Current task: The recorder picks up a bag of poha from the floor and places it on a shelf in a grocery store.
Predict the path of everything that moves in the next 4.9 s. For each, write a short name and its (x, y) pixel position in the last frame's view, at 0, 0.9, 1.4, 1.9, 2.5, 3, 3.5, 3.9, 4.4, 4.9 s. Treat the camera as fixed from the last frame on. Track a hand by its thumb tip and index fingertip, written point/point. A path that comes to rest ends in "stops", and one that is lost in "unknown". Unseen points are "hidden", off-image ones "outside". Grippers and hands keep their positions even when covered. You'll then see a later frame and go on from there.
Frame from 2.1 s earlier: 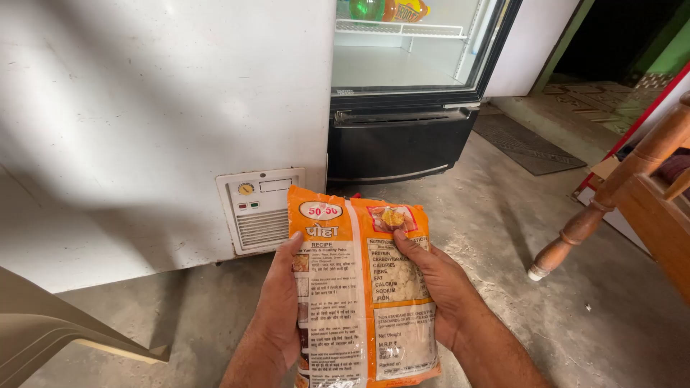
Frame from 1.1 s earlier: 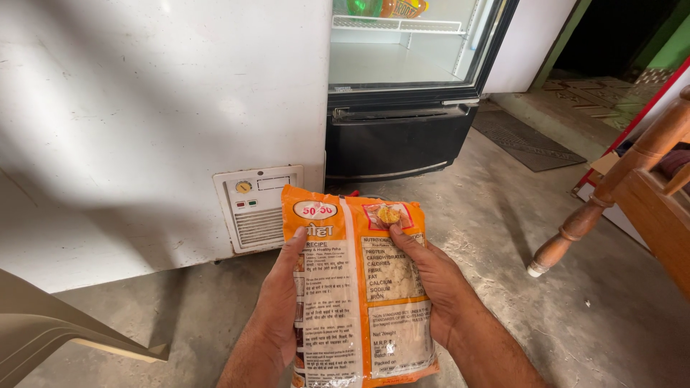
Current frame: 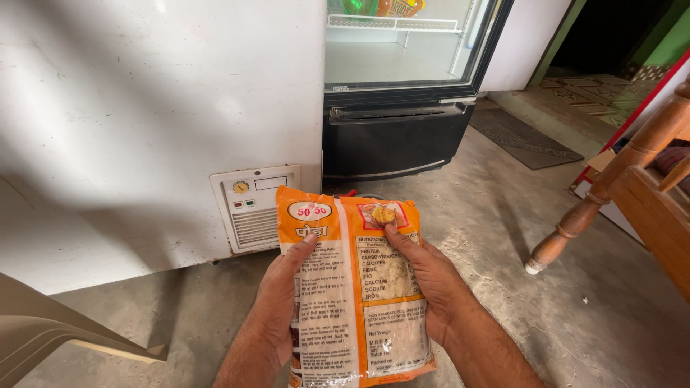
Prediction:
left hand: (311, 231)/(328, 256) (309, 231)/(329, 254) (310, 229)/(331, 251) (319, 233)/(332, 251) (333, 238)/(338, 250) (347, 253)/(337, 257) stops
right hand: (392, 228)/(376, 242) (393, 227)/(375, 245) (393, 228)/(376, 244) (396, 229)/(380, 244) (402, 226)/(379, 243) stops

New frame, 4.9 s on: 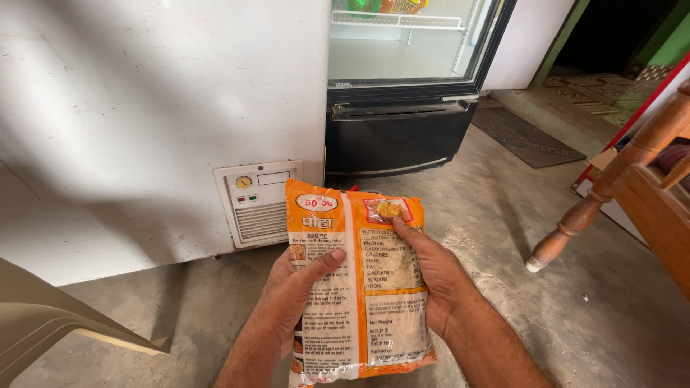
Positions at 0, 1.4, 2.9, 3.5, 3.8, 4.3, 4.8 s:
orange and white poha bag: (358, 280) (358, 278) (344, 261) (349, 258) (358, 254) (363, 256) (356, 257)
left hand: (342, 248)/(327, 254) (341, 245)/(327, 252) (321, 227)/(314, 221) (320, 223)/(318, 219) (333, 233)/(320, 219) (351, 243)/(326, 221) (338, 243)/(326, 224)
right hand: (401, 220)/(376, 238) (403, 219)/(377, 237) (374, 222)/(374, 224) (384, 225)/(377, 227) (390, 214)/(384, 222) (396, 215)/(389, 223) (388, 218)/(382, 223)

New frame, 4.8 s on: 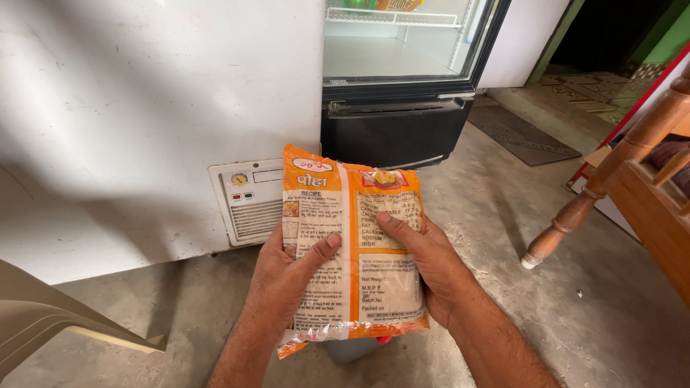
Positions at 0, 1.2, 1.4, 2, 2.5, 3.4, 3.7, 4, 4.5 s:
left hand: (334, 236)/(322, 218) (327, 227)/(316, 218) (328, 232)/(319, 216) (329, 231)/(318, 216) (329, 233)/(319, 215) (325, 224)/(320, 222) (322, 222)/(324, 230) (321, 222)/(322, 225) (325, 227)/(322, 228)
right hand: (383, 213)/(379, 218) (368, 221)/(375, 227) (376, 215)/(377, 231) (380, 214)/(377, 232) (383, 213)/(379, 229) (388, 208)/(379, 225) stops

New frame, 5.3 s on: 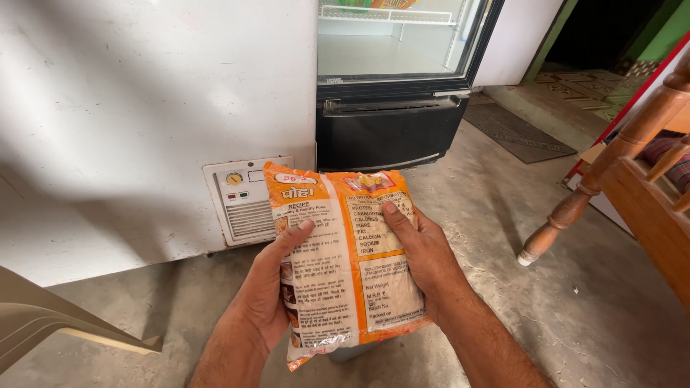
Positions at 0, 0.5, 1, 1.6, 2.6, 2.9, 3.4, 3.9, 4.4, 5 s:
orange and white poha bag: (346, 258) (350, 260) (352, 258) (329, 258) (321, 263) (325, 264) (329, 264) (328, 265) (326, 265) (328, 271)
left hand: (306, 218)/(331, 232) (319, 222)/(333, 240) (332, 234)/(327, 235) (302, 220)/(302, 221) (298, 225)/(296, 212) (310, 223)/(301, 211) (315, 217)/(297, 207) (287, 201)/(320, 210) (292, 204)/(307, 197) (292, 212)/(328, 218)
right hand: (389, 202)/(378, 220) (392, 204)/(380, 221) (398, 202)/(384, 215) (374, 210)/(376, 224) (362, 219)/(366, 229) (366, 224)/(363, 223) (361, 214)/(356, 223) (358, 214)/(359, 222) (349, 217)/(364, 219) (343, 223)/(355, 221)

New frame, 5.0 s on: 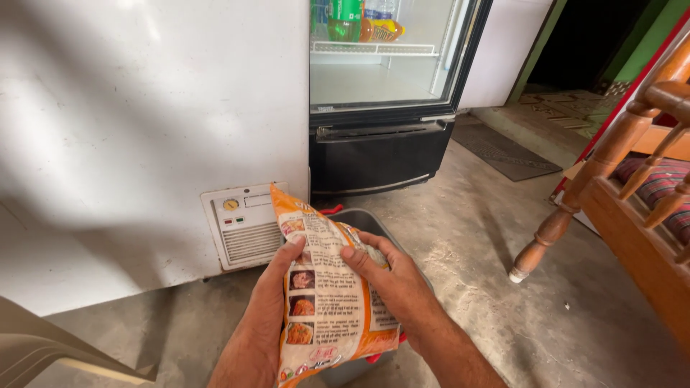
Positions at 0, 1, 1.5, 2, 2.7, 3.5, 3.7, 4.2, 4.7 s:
orange and white poha bag: (331, 291) (333, 279) (330, 274) (331, 276) (332, 277) (334, 275) (333, 275) (327, 268) (328, 265)
left hand: (298, 233)/(332, 239) (295, 236)/(316, 231) (290, 238)/(311, 224) (287, 239)/(299, 219) (294, 245)/(321, 243) (302, 237)/(316, 228) (302, 238)/(313, 228) stops

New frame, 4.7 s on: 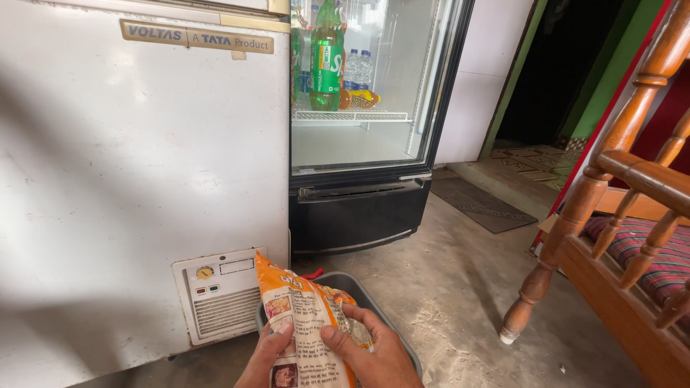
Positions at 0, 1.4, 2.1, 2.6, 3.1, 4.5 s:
orange and white poha bag: (309, 335) (317, 359) (309, 353) (311, 351) (319, 340) (327, 345)
left hand: (279, 315)/(290, 294) (294, 303)/(311, 289) (272, 323)/(295, 306) (282, 305)/(305, 325) (300, 312)/(293, 308) (312, 319)/(305, 316)
right hand: (329, 322)/(345, 312) (330, 307)/(346, 302) (348, 296)/(340, 324) (339, 297)/(347, 304) (346, 299)/(345, 308) (358, 301)/(351, 308)

